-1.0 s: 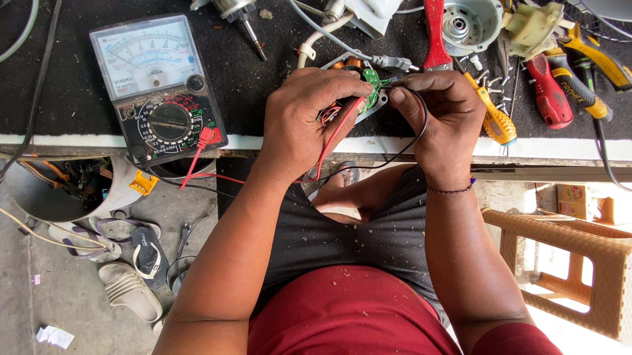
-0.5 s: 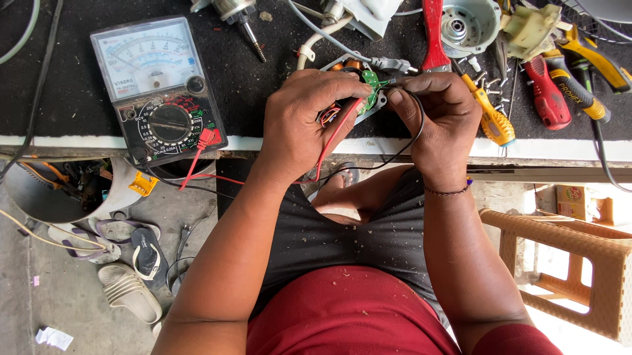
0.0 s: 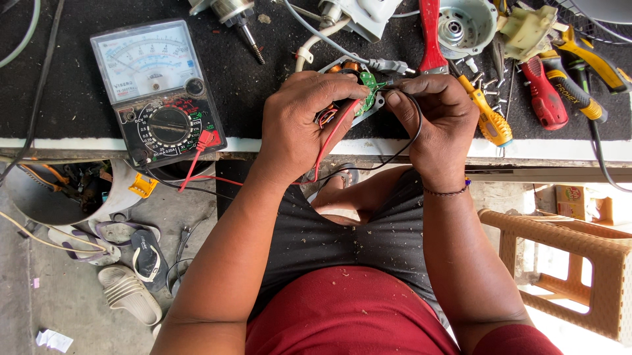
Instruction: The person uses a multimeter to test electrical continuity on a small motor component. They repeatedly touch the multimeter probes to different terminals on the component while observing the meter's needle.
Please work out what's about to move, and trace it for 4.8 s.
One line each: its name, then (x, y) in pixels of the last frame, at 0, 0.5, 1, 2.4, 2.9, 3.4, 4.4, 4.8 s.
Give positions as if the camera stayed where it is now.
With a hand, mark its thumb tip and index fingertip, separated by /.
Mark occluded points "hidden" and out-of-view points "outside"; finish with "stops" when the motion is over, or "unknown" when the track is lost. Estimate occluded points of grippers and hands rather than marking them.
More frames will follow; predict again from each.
black multimeter probe: (392, 84) (391, 84) (392, 84) (391, 83) (391, 82) (391, 80) (390, 80) (399, 64)
right hand: (391, 95)/(406, 93) (391, 96)/(407, 93) (390, 96)/(407, 94) (395, 90)/(414, 87) (390, 90)/(408, 86) (391, 86)/(410, 83) (388, 84)/(405, 81) (404, 72)/(419, 60)

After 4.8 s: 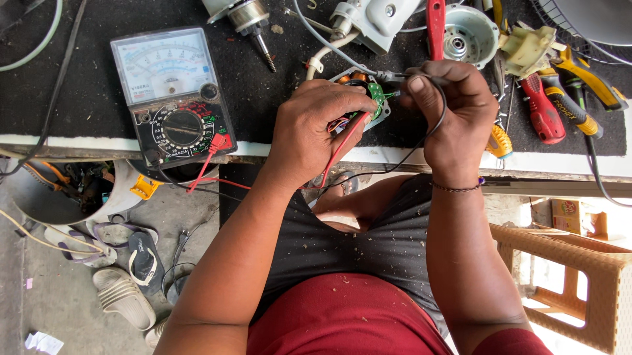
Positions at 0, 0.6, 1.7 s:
red multimeter probe: (354, 127) (353, 125) (315, 80)
black multimeter probe: (406, 77) (408, 74) (399, 96)
left hand: (370, 114)/(373, 107) (367, 112)/(371, 105) (318, 83)/(317, 74)
right hand: (411, 85)/(425, 74) (415, 75)/(424, 72) (374, 135)/(400, 110)

